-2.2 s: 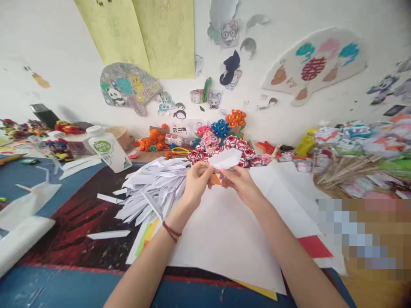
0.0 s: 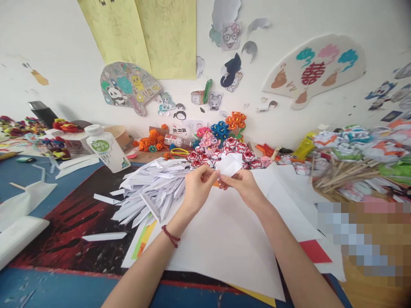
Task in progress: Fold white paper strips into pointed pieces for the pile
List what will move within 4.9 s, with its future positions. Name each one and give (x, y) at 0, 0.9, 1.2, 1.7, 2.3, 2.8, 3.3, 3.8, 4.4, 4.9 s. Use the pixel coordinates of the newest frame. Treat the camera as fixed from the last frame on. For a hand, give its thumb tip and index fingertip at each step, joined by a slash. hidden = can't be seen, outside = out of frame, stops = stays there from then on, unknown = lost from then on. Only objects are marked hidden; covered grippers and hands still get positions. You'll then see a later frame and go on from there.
white paper strip: (229, 165) (230, 162) (229, 163) (227, 164) (225, 172) (219, 189) stops
left hand: (219, 172)/(216, 179) (223, 175)/(222, 180) (222, 175)/(221, 181) (217, 172)/(219, 178) (213, 175)/(212, 180) (209, 185)/(210, 186) (207, 189)/(212, 186) (208, 186)/(211, 185) (207, 186)/(213, 185) (208, 186)/(215, 186)
right hand: (222, 176)/(219, 175) (226, 173)/(224, 177) (225, 174)/(223, 176) (223, 178)/(222, 178) (228, 172)/(224, 170) (225, 186)/(224, 183) (226, 188)/(223, 186) (226, 189)/(222, 185) (228, 187)/(222, 185) (230, 187)/(224, 190)

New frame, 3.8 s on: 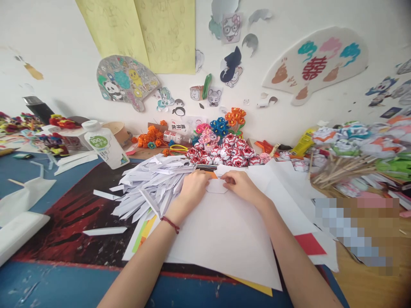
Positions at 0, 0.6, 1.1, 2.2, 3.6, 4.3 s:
white paper strip: (217, 186) (217, 185) (216, 186) (219, 193) (219, 199) (219, 198)
left hand: (207, 182)/(210, 181) (206, 182)/(212, 181) (207, 182)/(213, 182) (208, 186)/(213, 188) (210, 196)/(208, 197) (209, 193)/(206, 197)
right hand: (225, 185)/(221, 181) (226, 183)/(221, 181) (228, 183)/(223, 186) (229, 191)/(225, 190) (228, 193)/(227, 197) (229, 196)/(226, 201)

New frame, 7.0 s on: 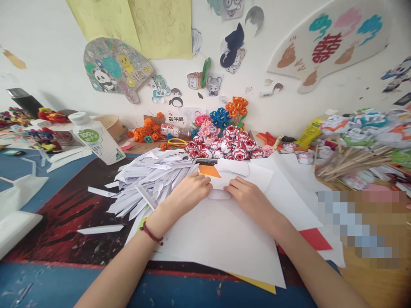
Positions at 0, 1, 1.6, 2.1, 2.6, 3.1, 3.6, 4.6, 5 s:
white paper strip: (219, 194) (219, 196) (220, 199) (223, 199) (226, 185) (225, 183) (221, 186) (221, 191) (224, 192)
left hand: (208, 191)/(206, 193) (214, 189)/(213, 189) (220, 191)/(219, 194) (218, 191)/(216, 196) (216, 176)/(215, 180) (223, 178)/(222, 177) (215, 185)/(205, 189) (214, 186)/(216, 187) (214, 185)/(218, 188)
right hand: (232, 191)/(227, 193) (225, 190)/(223, 191) (224, 192)/(223, 195) (230, 193)/(227, 197) (232, 181)/(230, 183) (228, 184)/(228, 190) (228, 191)/(233, 191) (232, 192)/(225, 185) (234, 190)/(229, 190)

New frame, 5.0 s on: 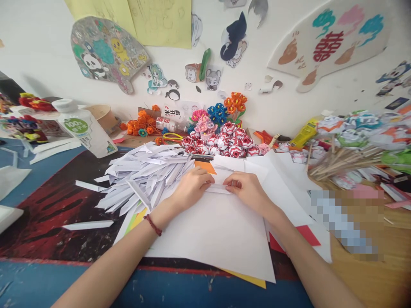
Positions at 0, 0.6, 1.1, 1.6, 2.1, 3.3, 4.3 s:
left hand: (209, 182)/(213, 184) (213, 190)/(211, 191) (211, 192)/(209, 196) (204, 193)/(208, 192) (214, 188)/(213, 187) (208, 195)/(201, 197) (213, 183)/(211, 188)
right hand: (228, 187)/(224, 186) (230, 187)/(228, 191) (228, 189)/(228, 196) (239, 192)/(224, 192) (226, 190)/(223, 185) (234, 190)/(224, 193) (228, 186)/(230, 191)

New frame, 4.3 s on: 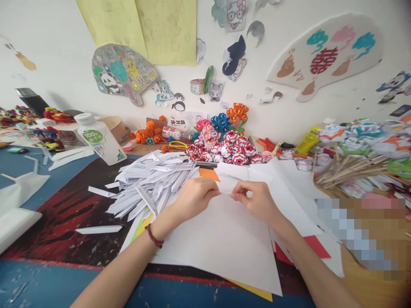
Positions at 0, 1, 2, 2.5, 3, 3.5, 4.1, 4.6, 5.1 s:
white paper strip: (225, 195) (177, 155) hidden hidden hidden hidden hidden hidden hidden
white paper strip: hidden (228, 169) (228, 169) (228, 169) (238, 160) (219, 170) (217, 186) stops
left hand: (217, 191)/(216, 195) (184, 164)/(188, 169) (201, 178)/(205, 174) (200, 179)/(203, 181) (208, 183)/(211, 180) (218, 179)/(220, 169) (220, 181)/(218, 177) stops
right hand: (232, 194)/(234, 198) (237, 167)/(235, 172) (236, 171)/(234, 172) (236, 173)/(234, 171) (244, 166)/(242, 168) (221, 180)/(220, 181) (220, 178)/(217, 179) (221, 180)/(223, 185) (224, 179)/(224, 182)

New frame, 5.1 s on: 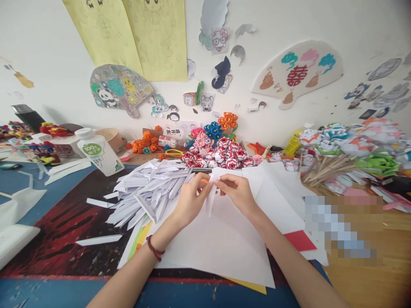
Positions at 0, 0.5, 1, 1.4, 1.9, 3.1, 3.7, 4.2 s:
white paper strip: (212, 190) (212, 192) (213, 201) (216, 210) (218, 205) (224, 185) (217, 185) (220, 185)
left hand: (213, 183)/(213, 183) (213, 184)/(214, 183) (211, 182)/(212, 187) (212, 186)/(211, 194) (214, 187)/(213, 197) (221, 195)/(220, 207) (220, 198)/(218, 185) (221, 191)/(216, 180)
right hand: (216, 183)/(217, 185) (217, 183)/(217, 186) (216, 187)/(217, 193) (215, 191)/(218, 198) (218, 186)/(221, 193) (235, 171)/(235, 175) (222, 180)/(225, 188) (223, 175)/(220, 186)

